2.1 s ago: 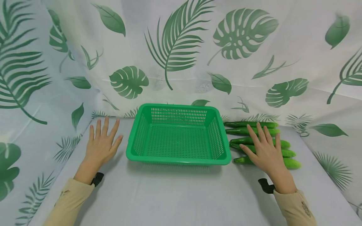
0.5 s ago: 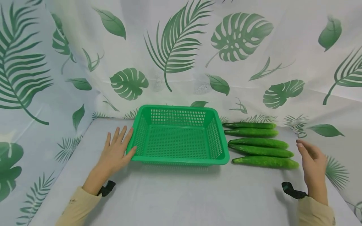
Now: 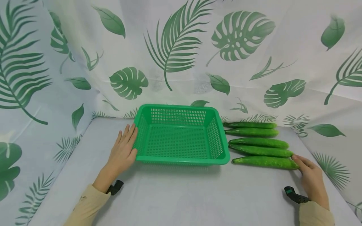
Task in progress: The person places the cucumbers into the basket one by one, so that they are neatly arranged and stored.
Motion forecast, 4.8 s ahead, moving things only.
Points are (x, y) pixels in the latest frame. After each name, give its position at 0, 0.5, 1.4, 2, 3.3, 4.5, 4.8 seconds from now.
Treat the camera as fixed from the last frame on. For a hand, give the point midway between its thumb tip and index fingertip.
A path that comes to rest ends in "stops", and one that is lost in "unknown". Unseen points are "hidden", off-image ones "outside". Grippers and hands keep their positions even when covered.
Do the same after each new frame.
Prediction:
light green cucumber: (266, 162) (266, 162) (268, 162) (274, 156) (238, 100) (180, 110) (179, 118)
right hand: (297, 154) (290, 160) (290, 163) (301, 158) (267, 102) (203, 109) (200, 115)

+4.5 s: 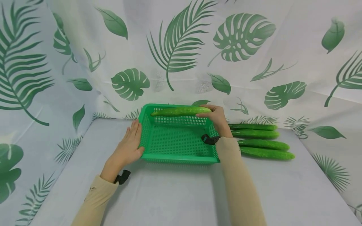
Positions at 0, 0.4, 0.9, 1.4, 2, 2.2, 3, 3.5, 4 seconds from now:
light green cucumber: (182, 111) (181, 119) (179, 122) (179, 126) stops
right hand: (204, 110) (201, 116) (201, 121) (201, 126) (206, 113) (209, 109) (275, 114) (298, 134) (291, 147)

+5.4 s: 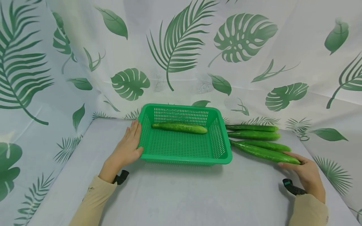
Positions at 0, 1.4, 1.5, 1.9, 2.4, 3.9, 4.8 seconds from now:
green cucumber: (266, 153) (233, 97) (225, 96) (194, 102) (180, 121) (182, 135) (182, 135)
right hand: (286, 155) (259, 99) (251, 98) (220, 102) (203, 118) (205, 123) (276, 104)

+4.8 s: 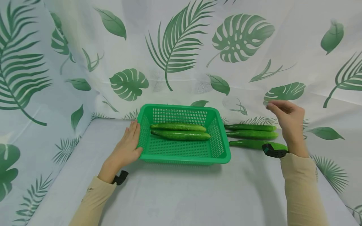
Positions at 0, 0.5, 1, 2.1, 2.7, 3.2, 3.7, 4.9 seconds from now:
green cucumber: (260, 145) (260, 145) (259, 145) hidden (266, 126) (259, 103) (218, 95) (182, 129)
right hand: (273, 104) (290, 128) (282, 141) unknown

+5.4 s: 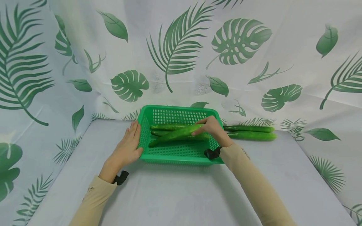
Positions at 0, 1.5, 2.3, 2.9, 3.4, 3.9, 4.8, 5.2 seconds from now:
green cucumber: (178, 134) (179, 146) stops
green cucumber: (252, 136) (252, 136) (252, 136) (252, 136) (251, 136) (250, 138) (256, 154) (257, 154)
right hand: (200, 128) (204, 134) (249, 107) (276, 120) (270, 136) (268, 142) (271, 157) (272, 157)

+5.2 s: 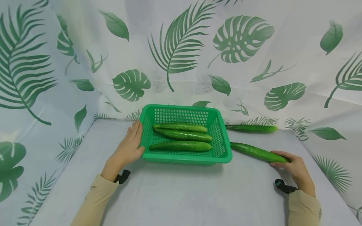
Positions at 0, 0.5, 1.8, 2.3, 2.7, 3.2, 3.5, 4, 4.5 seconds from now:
green cucumber: (260, 153) (261, 144) (218, 113) (186, 135) (183, 148) (182, 150) (181, 153) stops
right hand: (275, 157) (279, 150) (242, 117) (211, 136) (206, 145) (205, 148) (207, 148) (206, 146) (215, 135)

